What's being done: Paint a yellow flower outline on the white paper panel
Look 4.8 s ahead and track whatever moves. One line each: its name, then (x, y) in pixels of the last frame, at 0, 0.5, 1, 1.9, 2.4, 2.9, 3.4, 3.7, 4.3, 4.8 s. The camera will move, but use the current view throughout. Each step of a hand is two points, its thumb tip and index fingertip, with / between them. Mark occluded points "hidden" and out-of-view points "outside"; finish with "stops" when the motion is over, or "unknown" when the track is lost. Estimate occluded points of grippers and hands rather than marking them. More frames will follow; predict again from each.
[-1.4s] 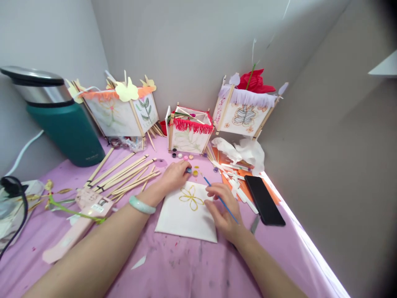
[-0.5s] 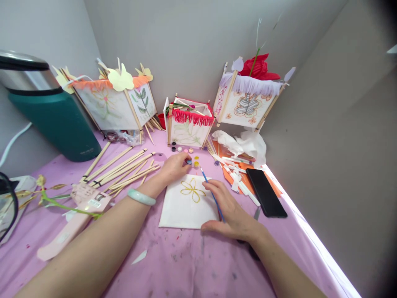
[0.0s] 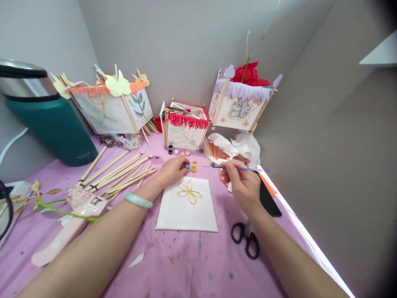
blue paintbrush: (234, 168) (216, 162) (208, 165) (214, 162) (209, 164) (211, 164) (222, 159) (216, 180) (209, 181) (206, 183)
right hand: (227, 166)/(220, 167) (209, 161)/(205, 167) (202, 164)/(199, 169) (209, 160)/(204, 165) (205, 162)/(201, 164) (207, 161)/(202, 167) (216, 157)/(210, 163) (208, 178)/(203, 186) (200, 181)/(198, 187) (197, 185)/(197, 194)

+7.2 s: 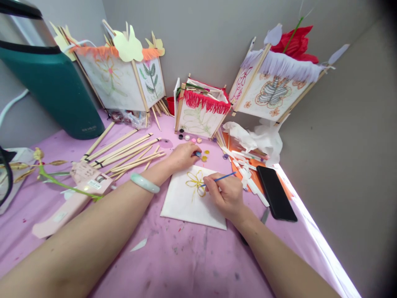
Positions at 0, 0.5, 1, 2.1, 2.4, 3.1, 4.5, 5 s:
blue paintbrush: (218, 180) (213, 189) (210, 194) (236, 162) (236, 162) (231, 165) (236, 180) (226, 187)
right hand: (207, 180)/(206, 188) (201, 190)/(202, 200) (198, 196)/(199, 206) (229, 160)/(223, 163) (229, 160)/(223, 161) (224, 164)/(220, 161) (224, 180)/(216, 188) (214, 188)/(210, 195)

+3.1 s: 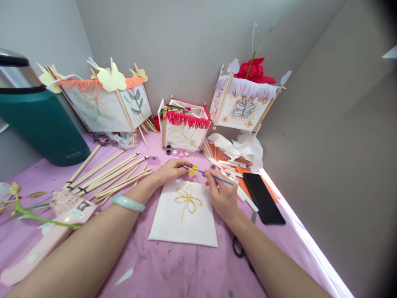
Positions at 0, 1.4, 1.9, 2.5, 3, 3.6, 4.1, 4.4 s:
blue paintbrush: (214, 177) (217, 192) (209, 200) (204, 209) (199, 214) (203, 202) (193, 211) (191, 210)
right hand: (208, 176)/(204, 174) (207, 193)/(201, 202) (198, 202)/(195, 210) (192, 211)/(191, 220) (187, 217)/(186, 228) (193, 206)/(190, 217) (182, 217)/(180, 226) (180, 215)/(179, 223)

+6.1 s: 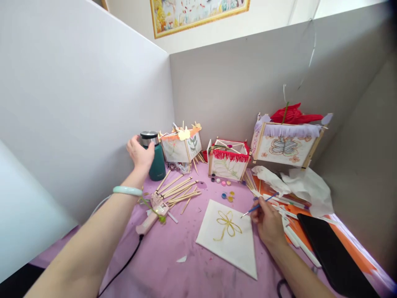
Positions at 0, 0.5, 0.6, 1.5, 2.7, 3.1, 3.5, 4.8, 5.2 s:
round black and steel tumbler lid: (148, 134) (151, 134) (151, 134) (186, 184) (197, 178) (211, 186) (212, 186) (238, 185) (241, 185)
left hand: (151, 144)/(138, 137) (159, 138)/(146, 124) (159, 139)/(148, 126) (185, 168)/(183, 179) (199, 185)/(202, 170) (210, 190)/(217, 178) (211, 191)/(219, 179) (232, 187)/(247, 185) (237, 190)/(249, 189)

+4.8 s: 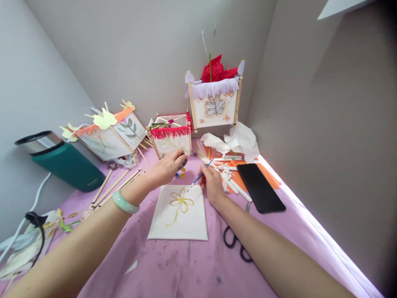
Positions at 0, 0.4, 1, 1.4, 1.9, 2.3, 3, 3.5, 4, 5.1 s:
blue paintbrush: (200, 175) (200, 175) (200, 175) (200, 176) (200, 176) (200, 176) (200, 177) (200, 176) (199, 176) (199, 159)
round black and steel tumbler lid: (182, 162) (184, 161) (185, 164) (185, 163) (184, 164) (181, 161) (150, 157) (59, 139) (34, 134) (31, 135)
left hand: (177, 166)/(190, 158) (181, 167)/(192, 163) (183, 171)/(192, 166) (183, 172)/(191, 166) (183, 173)/(190, 166) (181, 173)/(189, 164) (153, 160)/(152, 151) (71, 144)/(41, 127) (46, 147)/(51, 128) (175, 174)/(175, 167)
right hand: (202, 165)/(200, 174) (203, 165)/(201, 174) (203, 165)/(200, 174) (203, 165)/(200, 174) (202, 165)/(200, 174) (202, 165)/(200, 174) (200, 166)/(200, 175) (198, 167)/(198, 176) (198, 167)/(198, 175) (193, 157)/(192, 164)

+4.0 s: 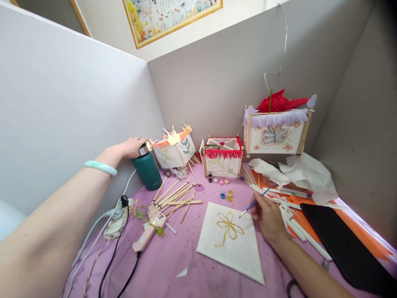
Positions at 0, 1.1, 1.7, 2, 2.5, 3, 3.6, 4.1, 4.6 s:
blue paintbrush: (254, 203) (256, 185) (243, 193) (243, 193) (242, 193) (245, 191) stops
left hand: (142, 153)/(146, 142) (224, 194)/(223, 186) (224, 196)/(226, 194) stops
right hand: (254, 193)/(253, 202) (249, 182)/(247, 189) (237, 193)/(235, 195) (238, 192)/(236, 197) (238, 192)/(235, 197) (241, 190)/(238, 195) stops

